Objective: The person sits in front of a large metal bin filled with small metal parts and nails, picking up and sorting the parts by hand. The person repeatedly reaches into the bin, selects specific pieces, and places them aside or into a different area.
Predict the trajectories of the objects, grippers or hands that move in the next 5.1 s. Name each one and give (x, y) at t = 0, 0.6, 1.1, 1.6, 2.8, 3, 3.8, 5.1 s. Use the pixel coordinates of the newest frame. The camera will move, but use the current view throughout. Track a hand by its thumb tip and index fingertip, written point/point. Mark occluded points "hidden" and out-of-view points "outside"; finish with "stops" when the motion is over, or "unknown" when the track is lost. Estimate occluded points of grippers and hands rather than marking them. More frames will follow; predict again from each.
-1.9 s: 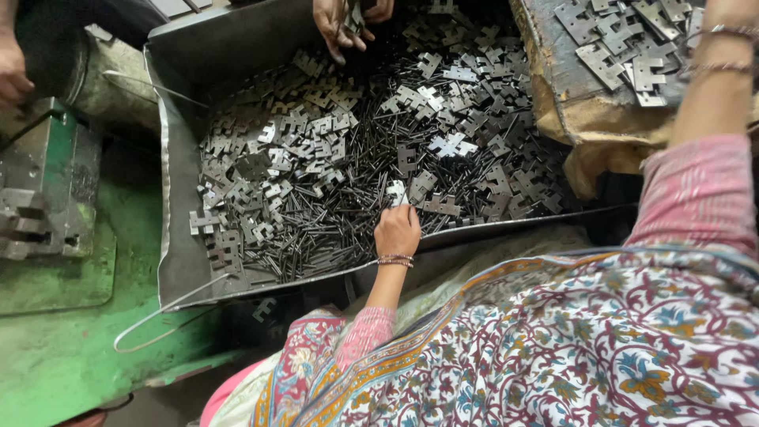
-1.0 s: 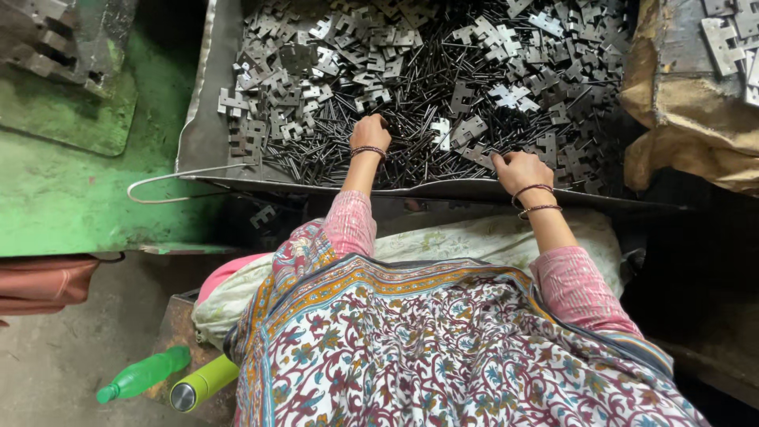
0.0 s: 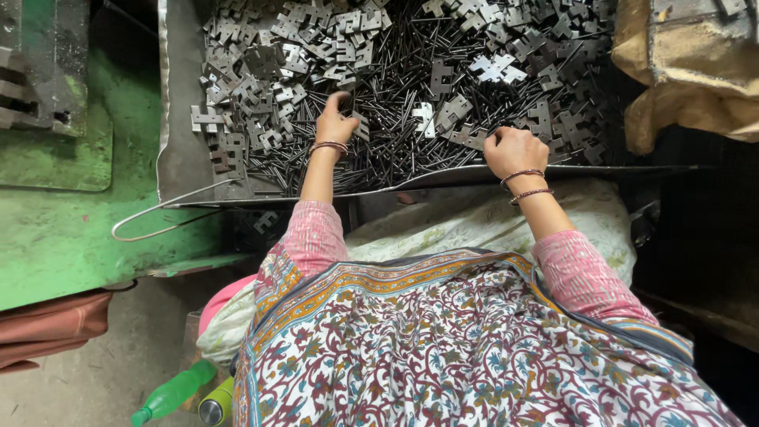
notched steel hinge leaf: (345, 104) (387, 87) (381, 90) (376, 93) (417, 136) (413, 134) (396, 129) (417, 133)
dull steel hinge leaf: (467, 138) (467, 138) (467, 138) (467, 138) hidden hidden (412, 152) (422, 152)
left hand: (356, 123)/(352, 104) (385, 101)/(378, 94) (405, 110)/(405, 108) (375, 106)/(376, 99) (427, 145)/(421, 142) (425, 143)/(420, 139) (409, 136)/(405, 129) (423, 143)/(425, 137)
right hand: (493, 135)/(497, 137) (497, 135)/(501, 140) (496, 136)/(499, 142) (497, 135)/(501, 139) (431, 138)/(430, 129) (445, 126)/(442, 116) (473, 143)/(477, 122) (428, 130)/(427, 122)

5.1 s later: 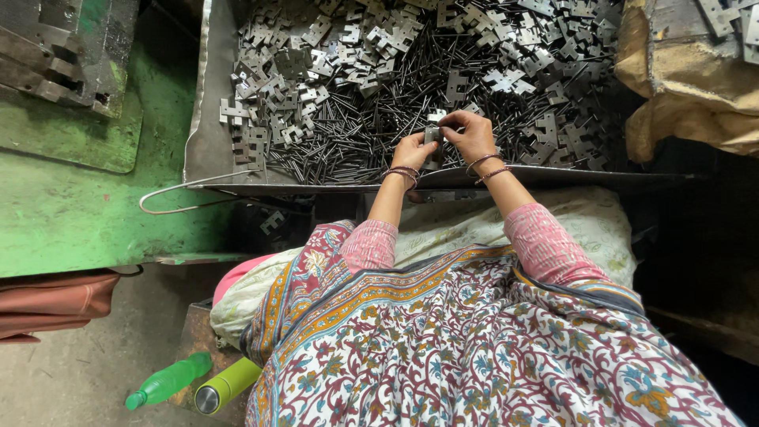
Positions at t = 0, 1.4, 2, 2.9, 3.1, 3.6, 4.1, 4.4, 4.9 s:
dull steel hinge leaf: (434, 153) (426, 153) (425, 150) (423, 149) (439, 150) (442, 136) (439, 140) (441, 139) hidden
left hand: (436, 145)/(438, 139) (424, 137)/(429, 132) (416, 128)/(428, 131) (418, 126)/(426, 133) (423, 129)/(429, 133) (429, 136)/(433, 133) (428, 137)/(431, 138) (426, 139)/(430, 138) (419, 133)/(420, 135)
right hand: (443, 130)/(442, 122) (477, 142)/(484, 124) (476, 132)/(478, 126) (435, 151)/(430, 142) (438, 153)/(429, 144) (443, 142)/(435, 123) (443, 146)/(431, 125) (449, 146)/(433, 124) (425, 154)/(428, 139)

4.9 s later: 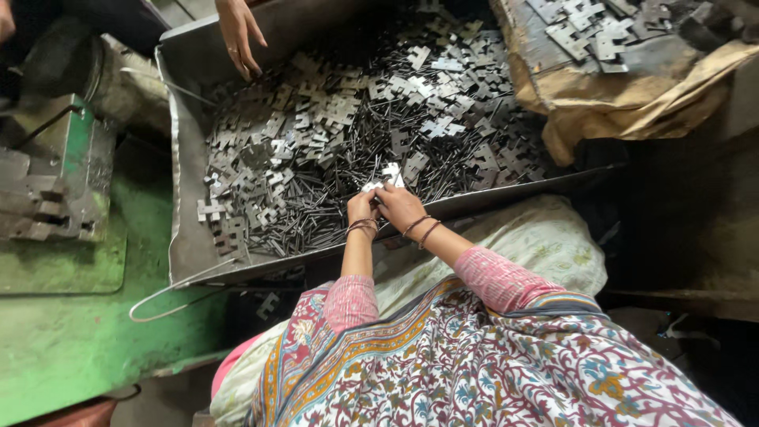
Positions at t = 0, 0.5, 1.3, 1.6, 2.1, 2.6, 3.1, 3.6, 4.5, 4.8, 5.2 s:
notched steel hinge leaf: (371, 189) (382, 194) (402, 139) (452, 44) outside hidden hidden hidden outside stops
dark steel hinge leaf: hidden hidden hidden hidden hidden hidden hidden hidden hidden (250, 210) (306, 214)
left hand: (373, 189)/(374, 191) (372, 192)/(375, 195) (401, 187)/(398, 193) (404, 188)/(399, 198) (408, 188)/(402, 200) (408, 188)/(402, 199) (405, 189)/(397, 198) (388, 186)/(387, 184) (286, 219)/(264, 210) (288, 217)/(268, 209) (316, 226)/(295, 217)
right hand: (379, 206)/(378, 193) (385, 201)/(380, 187) (414, 153)/(412, 138) (465, 63)/(465, 45) outside unknown

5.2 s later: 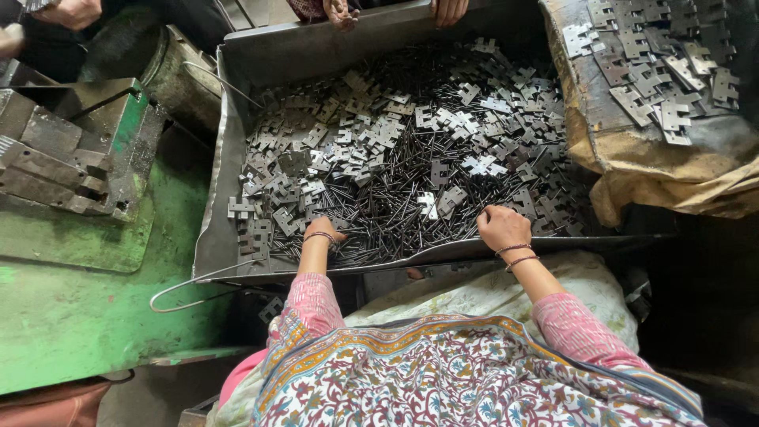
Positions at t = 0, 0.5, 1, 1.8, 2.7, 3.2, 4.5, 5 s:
dark steel hinge leaf: (337, 224) (342, 208) hidden hidden hidden (403, 196) hidden hidden
left hand: (344, 238)/(325, 225) (344, 210)/(347, 202) (346, 212)/(348, 208) (399, 203)/(399, 200) (404, 207)/(404, 205) (410, 202)/(412, 199) (415, 220)/(408, 217) (410, 216)/(404, 216)

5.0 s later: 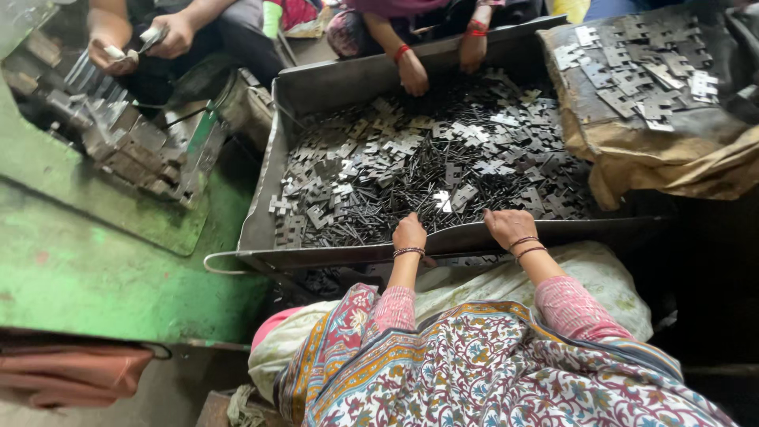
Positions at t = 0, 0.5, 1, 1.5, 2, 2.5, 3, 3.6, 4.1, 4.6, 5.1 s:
left hand: (420, 221)/(415, 222) (419, 223)/(415, 221) (419, 226)/(418, 227) (420, 228)/(419, 228) (418, 230)/(420, 230) (417, 228)/(419, 228) (421, 227)/(418, 227) (419, 218)/(417, 218) (417, 209)/(418, 207) (418, 209)/(408, 205) (427, 217)/(419, 211)
right hand: (485, 212)/(496, 226) (485, 210)/(495, 225) (487, 211)/(498, 226) (489, 211)/(501, 225) (489, 212)/(500, 226) (488, 211)/(500, 226) (484, 214)/(498, 222) (480, 218)/(497, 215) (480, 209)/(492, 204) stops

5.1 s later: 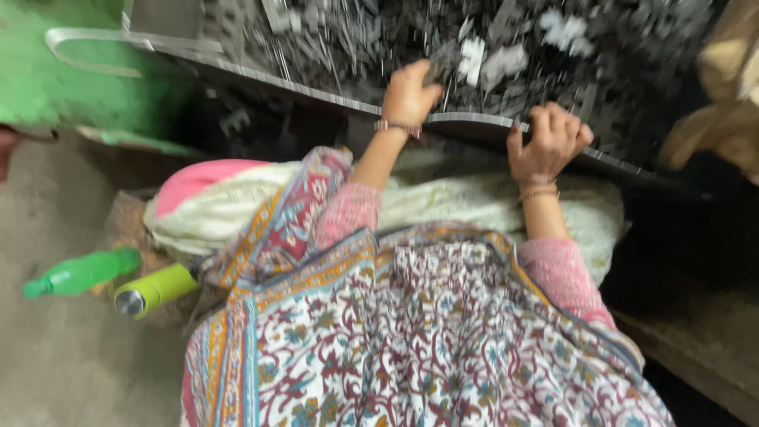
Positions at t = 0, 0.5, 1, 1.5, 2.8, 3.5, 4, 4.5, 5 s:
left hand: (439, 87)/(432, 71) (440, 70)/(436, 57) (439, 76)/(436, 63) (436, 91)/(433, 71) (424, 87)/(429, 81) stops
right hand: (513, 121)/(531, 113) (518, 120)/(531, 111) (518, 119)/(529, 110) (517, 121)/(527, 113) (568, 96)/(588, 89) (556, 120)/(576, 106) (552, 79)/(555, 62) (485, 72)/(459, 34) (486, 88)/(474, 53)

